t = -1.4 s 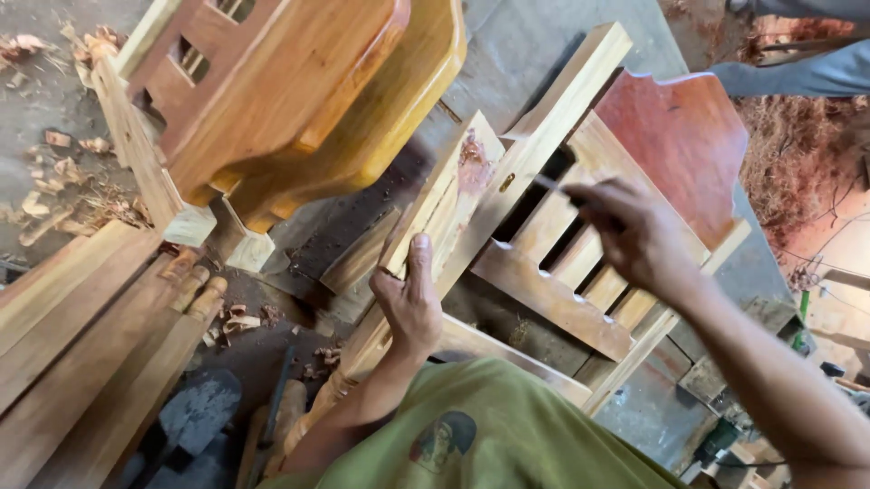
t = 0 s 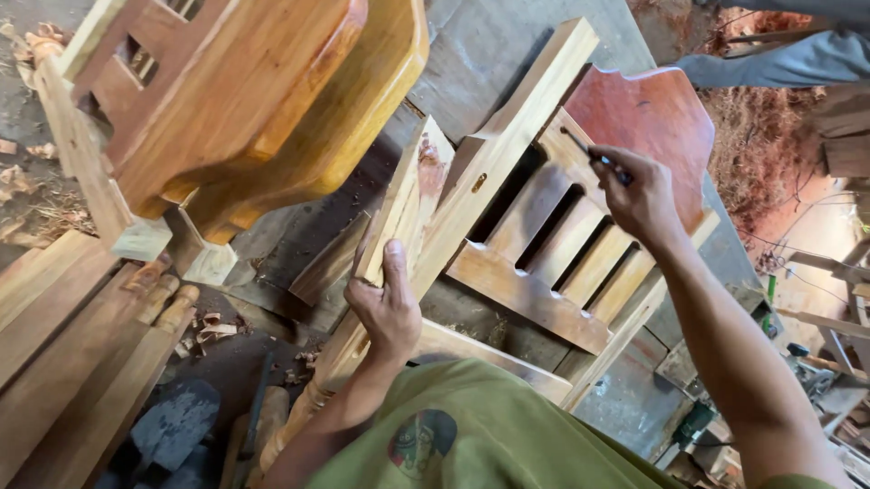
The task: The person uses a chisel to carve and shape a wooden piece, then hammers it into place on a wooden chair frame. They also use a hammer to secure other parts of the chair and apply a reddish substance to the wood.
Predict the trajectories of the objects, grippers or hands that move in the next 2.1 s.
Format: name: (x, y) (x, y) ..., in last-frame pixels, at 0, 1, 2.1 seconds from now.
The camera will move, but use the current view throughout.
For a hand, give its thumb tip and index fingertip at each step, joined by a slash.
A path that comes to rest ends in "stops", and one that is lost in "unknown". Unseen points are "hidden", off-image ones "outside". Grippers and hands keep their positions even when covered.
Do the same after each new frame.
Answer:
wooden block with reddish paste: (405, 201) (396, 199) (386, 197)
thin dark applicator tool: (594, 155) (563, 129) (569, 106)
left hand: (395, 253)/(388, 242) (381, 245)/(380, 242) (369, 244)/(379, 257)
right hand: (593, 166)/(588, 151) (588, 129)/(576, 125) (579, 111)/(591, 99)

